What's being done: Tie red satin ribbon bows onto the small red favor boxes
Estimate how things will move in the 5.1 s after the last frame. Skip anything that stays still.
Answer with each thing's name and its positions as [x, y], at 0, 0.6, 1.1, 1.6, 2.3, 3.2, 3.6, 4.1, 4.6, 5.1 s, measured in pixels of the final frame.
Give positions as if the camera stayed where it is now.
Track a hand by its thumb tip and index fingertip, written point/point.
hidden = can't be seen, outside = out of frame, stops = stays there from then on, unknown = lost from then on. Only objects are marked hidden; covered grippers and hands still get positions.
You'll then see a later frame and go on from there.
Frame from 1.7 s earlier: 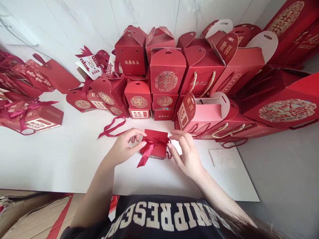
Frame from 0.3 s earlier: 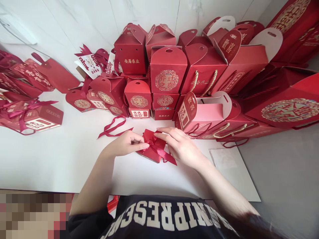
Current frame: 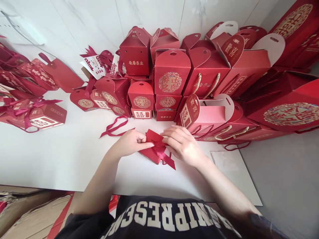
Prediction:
small red favor box with satin bow: [154, 147] [156, 147] [155, 150] [154, 151] [152, 148] [151, 141] [149, 139] [149, 141] [151, 140] [151, 139]
left hand: [153, 145]/[137, 146] [154, 146]/[140, 146] [148, 151]/[145, 155] [151, 147]/[145, 151] [153, 151]/[142, 150] [153, 143]/[138, 140] [145, 137]/[134, 142] [143, 137]/[134, 141] [145, 134]/[134, 141] [146, 133]/[132, 137]
right hand: [167, 143]/[161, 143] [180, 160]/[173, 163] [160, 134]/[159, 139] [161, 143]/[163, 149] [160, 139]/[157, 148] [154, 134]/[154, 143] [154, 132]/[158, 142] [157, 129]/[160, 141] [162, 141]/[162, 131] [164, 140]/[167, 140]

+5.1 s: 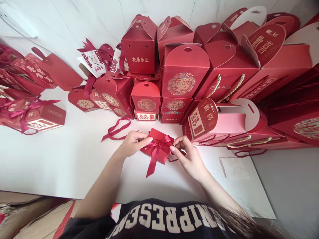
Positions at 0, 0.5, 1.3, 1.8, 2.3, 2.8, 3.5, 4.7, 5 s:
left hand: [152, 139]/[137, 144] [153, 140]/[139, 144] [157, 142]/[141, 143] [156, 154]/[148, 149] [159, 155]/[155, 147] [154, 157]/[149, 152] [152, 151]/[137, 152] [149, 141]/[141, 149] [150, 141]/[141, 149]
right hand: [172, 148]/[175, 147] [173, 145]/[176, 155] [176, 147]/[181, 157] [188, 151]/[185, 152] [163, 138]/[169, 148] [164, 140]/[166, 151] [164, 140]/[166, 151] [175, 151]/[177, 154] [170, 153]/[172, 159]

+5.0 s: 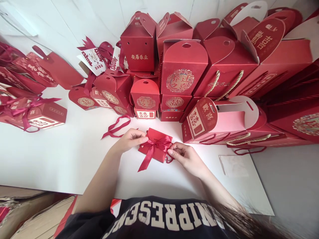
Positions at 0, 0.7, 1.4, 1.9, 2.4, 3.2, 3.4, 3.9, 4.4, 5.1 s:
small red favor box with satin bow: [156, 145] [156, 147] [156, 150] [155, 152] [120, 133] [16, 148] [13, 147] [23, 129] [34, 109] [34, 109]
small red favor box with rounded flaps and cord handles: [220, 121] [220, 121] [220, 121] [220, 121] [220, 121] [220, 121] [220, 121] [220, 121] [219, 124] [210, 146]
left hand: [149, 138]/[141, 146] [150, 138]/[137, 142] [153, 142]/[147, 132] [160, 165]/[131, 137] [139, 134]/[99, 121] [67, 140]/outside [63, 140]/[2, 152] unknown
right hand: [169, 150]/[171, 156] [174, 156]/[181, 161] [177, 149]/[178, 157] [173, 147]/[173, 145] [176, 150]/[175, 144] [174, 151]/[175, 143] [172, 150]/[173, 144] [173, 148]/[173, 141] [213, 141]/[218, 122] [226, 172]/[212, 170]

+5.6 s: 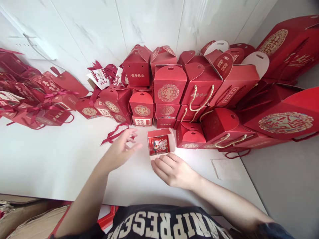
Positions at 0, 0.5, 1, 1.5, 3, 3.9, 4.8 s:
small red favor box with rounded flaps and cord handles: [161, 144] [164, 145] [159, 142] [159, 139] stops
long red satin ribbon: [114, 134] [114, 134] [114, 134] [114, 134] [140, 137] [169, 140] [189, 149]
left hand: [141, 144]/[138, 132] [153, 145]/[154, 128] [152, 142]/[151, 126] [155, 147]/[159, 132] [134, 146]/[139, 133] [163, 135]/[166, 140] [188, 160]/[189, 162]
right hand: [158, 165]/[154, 163] [167, 161]/[161, 152] [161, 139]/[154, 128] [156, 148]/[158, 129] [162, 145]/[161, 153] [183, 144]/[180, 138] [187, 131]/[188, 116]

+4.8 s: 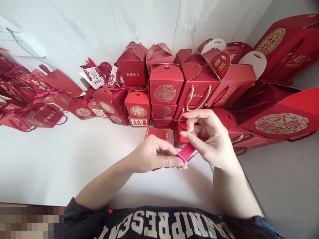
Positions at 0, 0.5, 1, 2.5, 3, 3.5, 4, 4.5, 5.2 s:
small red favor box with rounded flaps and cord handles: [158, 137] [158, 137] [158, 137] [158, 137] [158, 137] [159, 144] stops
long red satin ribbon: [186, 153] [174, 166] [156, 188] [164, 163] [169, 137] [180, 138] [178, 141] [174, 143] [174, 139]
left hand: [185, 165]/[187, 166] [146, 220]/[145, 217] [109, 206]/[127, 193] unknown
right hand: [184, 134]/[185, 119] [196, 128]/[190, 115] [208, 135]/[198, 128] [208, 144]/[201, 139] [175, 140]/[170, 144] [181, 138]/[188, 148] [180, 142]/[185, 151] [173, 142]/[178, 151] [176, 140]/[180, 149]

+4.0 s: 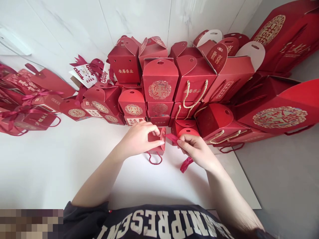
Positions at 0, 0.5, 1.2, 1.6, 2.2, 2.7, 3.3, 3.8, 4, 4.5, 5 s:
small red favor box with rounded flaps and cord handles: [157, 143] [156, 142] [155, 143] [155, 143] [150, 142] stops
long red satin ribbon: [175, 139] [170, 142] [171, 138] [169, 138] [148, 130] [144, 129] [135, 130] [118, 128] [114, 129] [108, 134] [122, 131]
left hand: [164, 142]/[159, 139] [163, 139]/[159, 132] [160, 134]/[163, 133] [158, 133]/[157, 137] [142, 138]/[144, 125] [139, 137]/[144, 123] [119, 122]/[119, 127] [58, 114]/[75, 115] [47, 114]/[55, 124] [14, 128]/[30, 143] [53, 113]/[55, 126]
right hand: [177, 140]/[182, 149] [170, 140]/[175, 149] [173, 139]/[178, 147] [169, 139]/[172, 144] [153, 130]/[152, 126] [150, 133]/[147, 128] [167, 130]/[163, 127] [166, 141]/[163, 131] [164, 142]/[161, 129] [175, 135]/[172, 128] [191, 123]/[187, 123]

